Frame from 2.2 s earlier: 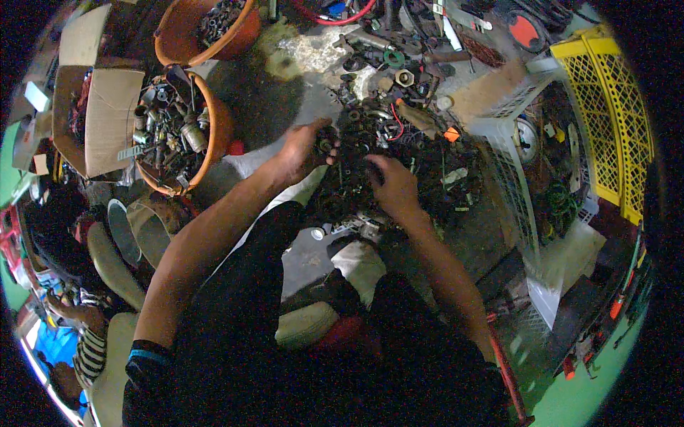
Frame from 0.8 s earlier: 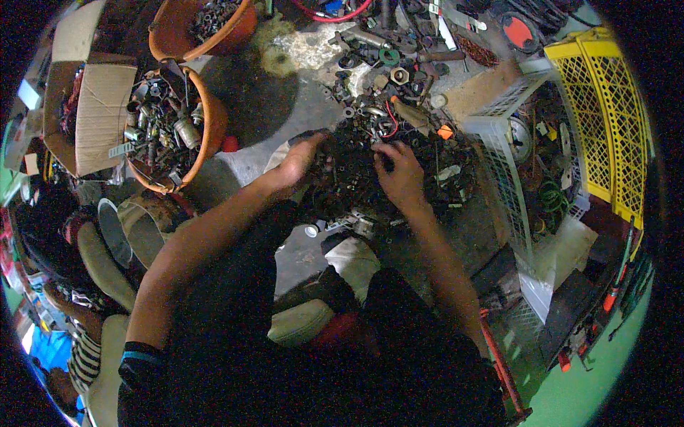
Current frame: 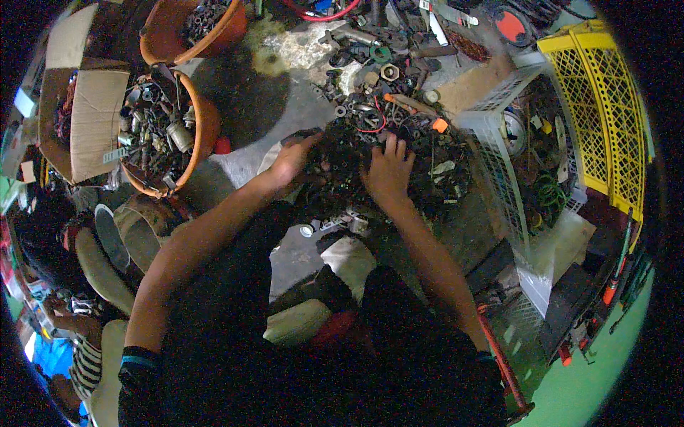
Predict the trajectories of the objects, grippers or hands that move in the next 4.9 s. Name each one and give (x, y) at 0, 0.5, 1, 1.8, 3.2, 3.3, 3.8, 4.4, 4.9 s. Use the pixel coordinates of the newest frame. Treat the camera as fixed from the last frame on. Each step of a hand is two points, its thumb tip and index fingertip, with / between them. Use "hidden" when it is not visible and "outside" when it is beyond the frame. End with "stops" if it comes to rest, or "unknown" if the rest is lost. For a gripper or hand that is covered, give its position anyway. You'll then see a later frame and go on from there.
left hand: (320, 134)/(330, 140) (329, 153)/(336, 163) (326, 149)/(331, 155) (331, 147)/(342, 158) (328, 151)/(334, 159) (326, 152)/(332, 159) (323, 153)/(331, 159) (324, 149)/(335, 159) (324, 158)/(333, 166)
right hand: (366, 162)/(378, 149) (377, 161)/(383, 150) (388, 151)/(387, 131) (365, 170)/(369, 156) (355, 130)/(356, 116) (358, 132)/(360, 121) (365, 143)/(368, 128) (354, 152)/(357, 131) (374, 130)/(377, 113)

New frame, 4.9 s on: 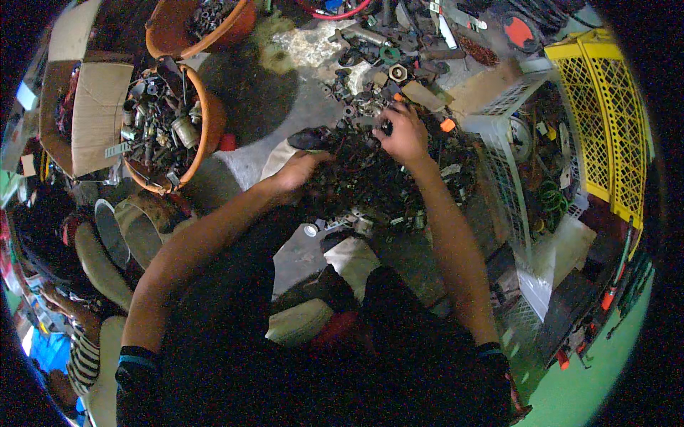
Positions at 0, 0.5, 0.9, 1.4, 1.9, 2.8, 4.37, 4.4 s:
handful of small dark metal nuts and parts: (322, 172) (324, 172) (325, 157) (320, 163) (325, 161) (320, 163) stops
left hand: (331, 157)/(339, 166) (331, 156)/(340, 166) (329, 138)/(346, 153) (325, 149)/(331, 159) (331, 145)/(343, 154) (324, 147)/(330, 157) (324, 150)/(338, 157) (324, 149)/(338, 156)
right hand: (381, 130)/(385, 113) (377, 134)/(381, 123) (359, 154)/(363, 141) (365, 142)/(368, 124) (352, 159)/(359, 144) (403, 137)/(408, 124) (358, 146)/(362, 133) (359, 143)/(364, 133)

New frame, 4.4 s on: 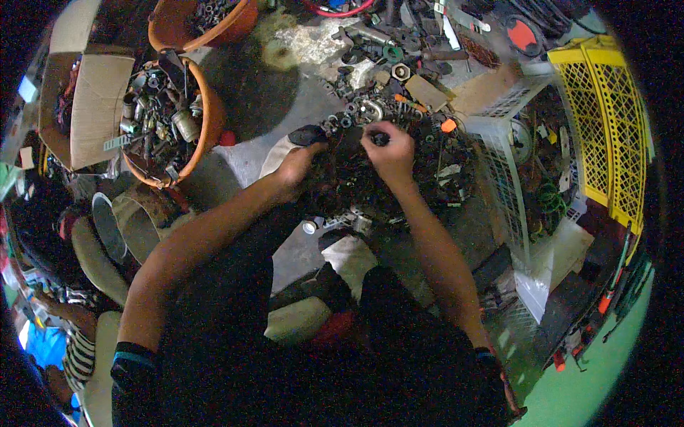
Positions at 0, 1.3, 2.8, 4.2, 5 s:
left hand: (324, 146)/(338, 154) (316, 141)/(324, 151) (328, 139)/(341, 152) (308, 81)/(329, 89) (326, 124)/(340, 133)
right hand: (359, 141)/(364, 131) (365, 149)/(358, 130) (375, 155)/(383, 134) (374, 138)/(369, 117) (379, 141)/(381, 117)

